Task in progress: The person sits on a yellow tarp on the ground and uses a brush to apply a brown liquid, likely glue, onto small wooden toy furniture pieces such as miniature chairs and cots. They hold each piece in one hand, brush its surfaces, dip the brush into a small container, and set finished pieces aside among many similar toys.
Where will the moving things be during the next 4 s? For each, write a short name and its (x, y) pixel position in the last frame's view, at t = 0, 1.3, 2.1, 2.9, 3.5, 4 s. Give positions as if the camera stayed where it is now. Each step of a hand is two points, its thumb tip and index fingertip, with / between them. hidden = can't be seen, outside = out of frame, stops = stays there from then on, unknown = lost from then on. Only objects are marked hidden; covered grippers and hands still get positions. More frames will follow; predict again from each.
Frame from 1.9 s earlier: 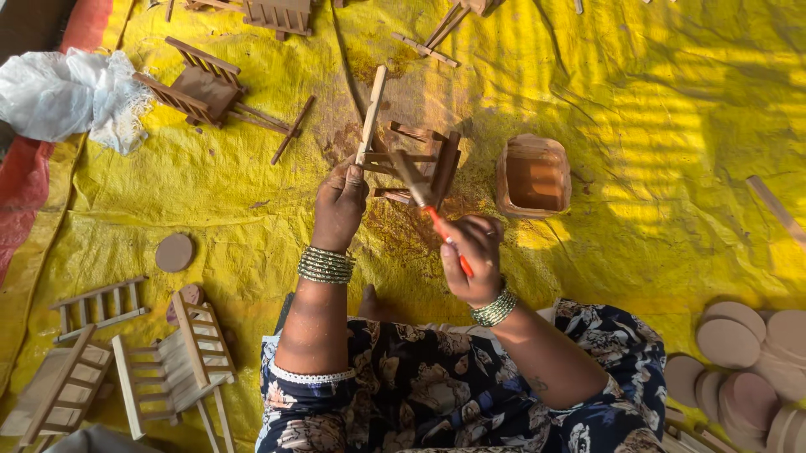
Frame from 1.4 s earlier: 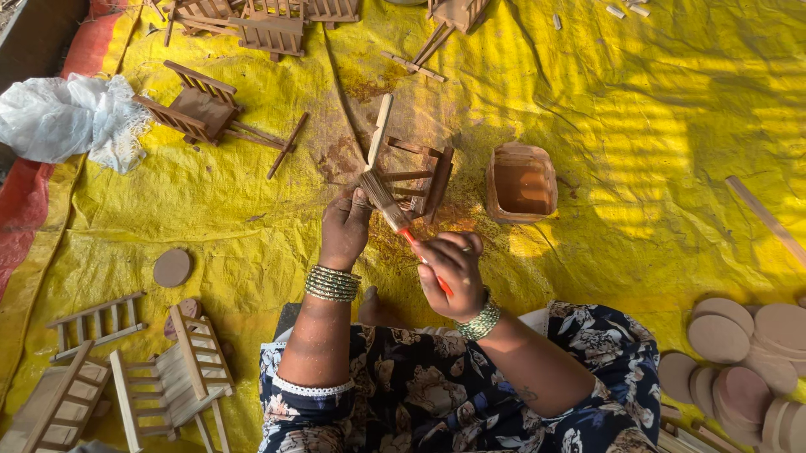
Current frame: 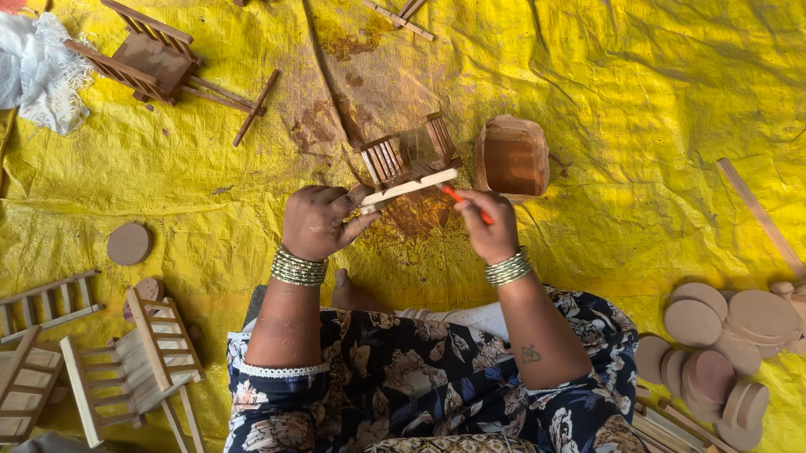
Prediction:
wooden toy cart with shafts and crossbar: (409, 161) (381, 182) (390, 181) (392, 181) (382, 175) (390, 183)
orange-handled paintbrush: (451, 191) (394, 229) (524, 174) (546, 162) (375, 177) (412, 122)
left hand: (377, 215)/(365, 193) (315, 173)/(326, 172) (360, 217)/(323, 154) (346, 223)/(332, 138) (289, 173)/(311, 131) (301, 182)/(331, 140)
right hand: (464, 197)/(458, 186) (395, 237)/(389, 222) (529, 177)/(530, 173) (584, 168)/(569, 166) (406, 200)/(396, 185) (437, 157)/(426, 145)

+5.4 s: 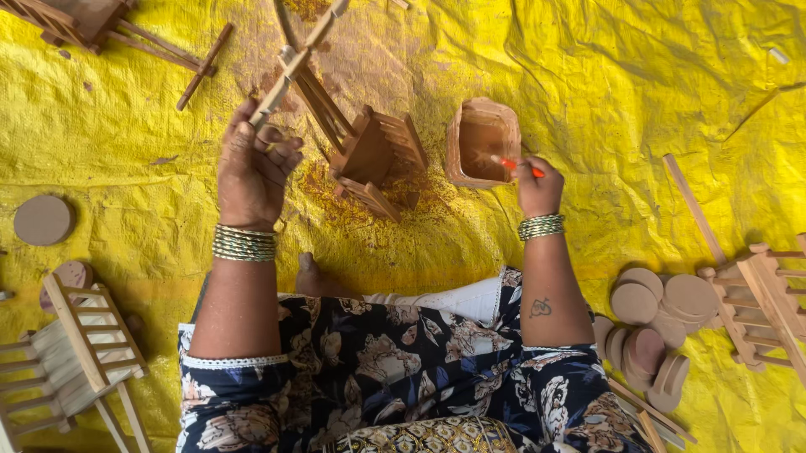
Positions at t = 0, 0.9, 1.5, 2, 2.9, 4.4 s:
wooden toy cart with shafts and crossbar: (356, 150) (359, 152) (366, 155) (366, 157) (393, 162) (390, 163)
orange-handled paintbrush: (508, 164) (501, 176) (497, 172) (497, 177) (471, 92) (485, 85)
left hand: (241, 127)/(259, 109) (260, 130)/(272, 109) (289, 135)/(285, 119) (306, 136)/(301, 115) (370, 163)/(373, 139) (367, 170)/(369, 148)
right hand: (520, 158)/(515, 156) (515, 165)/(506, 169) (514, 161)/(507, 161) (508, 166)/(506, 163) (486, 97)/(489, 99) (506, 97)/(506, 96)

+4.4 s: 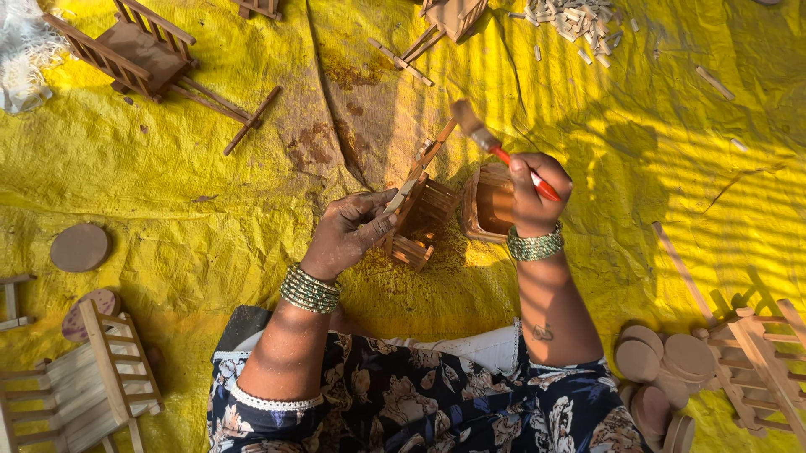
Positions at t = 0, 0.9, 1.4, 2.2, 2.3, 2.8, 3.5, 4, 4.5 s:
orange-handled paintbrush: (500, 152) (497, 154) (481, 162) (475, 165) (482, 176) (467, 175) (464, 192) (440, 192) (433, 194)
left hand: (393, 219)/(395, 200) (397, 217)/(399, 201) (387, 209)/(392, 189) (383, 202)/(387, 181) (382, 204)/(387, 184) (378, 207)/(381, 187) (369, 202)/(372, 184) (373, 204)/(378, 185) (369, 201)/(373, 181)
right hand: (519, 163)/(518, 163) (531, 167)/(522, 167) (509, 173)/(499, 176) (502, 176)/(494, 176) (510, 190)/(501, 188) (492, 189)/(480, 188) (488, 203)/(480, 199) (470, 207)/(462, 203) (462, 212)/(453, 209)

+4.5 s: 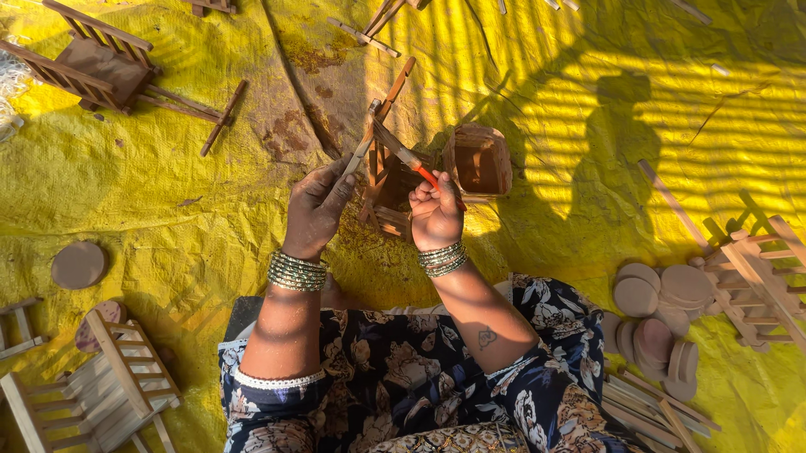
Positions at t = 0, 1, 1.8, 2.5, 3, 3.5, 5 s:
wooden toy cart with shafts and crossbar: (387, 186) (389, 191) (387, 192) (390, 185) (390, 193) (389, 192) (411, 189)
orange-handled paintbrush: (417, 166) (425, 199) (427, 185) (430, 197) (441, 194) (436, 206) (463, 201)
left hand: (351, 180)/(352, 160) (353, 181)/(352, 161) (367, 185)/(360, 170) (379, 185)/(371, 167) (381, 188)/(373, 170) (365, 184)/(357, 168) (409, 173)/(404, 144)
right hand: (448, 179)/(438, 178) (457, 218)/(447, 210) (435, 203)/(434, 189) (442, 199)/(439, 195) (455, 214)/(452, 202) (443, 228)/(445, 215) (479, 217)/(478, 208)

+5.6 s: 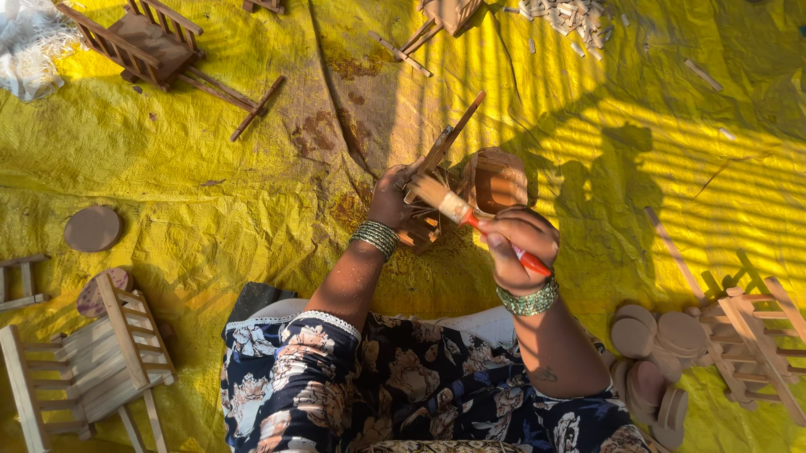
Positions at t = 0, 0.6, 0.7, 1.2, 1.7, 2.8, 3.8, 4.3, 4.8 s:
wooden toy cart with shafts and crossbar: (422, 204) (419, 200) (418, 199) (419, 202) (420, 201) (417, 201) (397, 183) (369, 193) (376, 187)
orange-handled paintbrush: (471, 219) (488, 175) (501, 171) (490, 165) (510, 152) (481, 192) (409, 220) (372, 161) (350, 215)
left hand: (407, 173)/(412, 157) (406, 190)/(412, 164) (407, 190)/(412, 164) (413, 188)/(416, 164) (413, 189)/(416, 166) (410, 192)/(411, 171) (358, 197)/(349, 161) (295, 177)/(297, 152) (282, 172)/(269, 136)
right hand: (489, 231)/(487, 224) (508, 185)/(502, 181) (519, 184)/(513, 177) (507, 174)/(505, 170) (519, 160)/(514, 154) (496, 200)/(494, 196) (426, 238)/(421, 227) (388, 180)/(384, 166) (358, 238)/(356, 222)

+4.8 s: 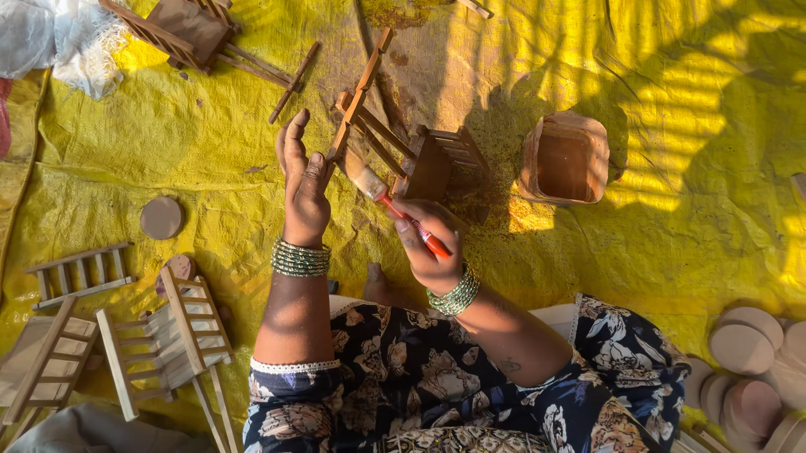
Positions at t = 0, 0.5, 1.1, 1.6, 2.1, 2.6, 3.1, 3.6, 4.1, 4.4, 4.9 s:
wooden toy cart with shafts and crossbar: (418, 166) (423, 163) (434, 161) (431, 167) (432, 168) (441, 165) (447, 172) (409, 177) (396, 171) (395, 198) (402, 208)
orange-handled paintbrush: (388, 201) (399, 209) (440, 216) (431, 235) (440, 238) (449, 233) (452, 236) (561, 164) (562, 173) (581, 186) (570, 184)
left hand: (317, 158)/(304, 117) (314, 162)/(290, 108) (349, 157)/(391, 120) (331, 148)/(398, 119) (355, 158)/(403, 140) (388, 200)/(411, 107) (436, 176)/(427, 142) (354, 137)/(357, 121) (272, 154)/(309, 129) (263, 163)/(341, 152) (318, 199)/(358, 172)
right hand: (397, 225)/(394, 209) (425, 223)/(414, 210) (460, 249)/(452, 230) (446, 265)/(442, 246) (460, 261)/(457, 243) (467, 257)/(462, 239) (463, 257)/(462, 241) (571, 182)/(570, 167) (572, 186)/(577, 175) (575, 181)/(576, 176) (561, 181)/(567, 177)

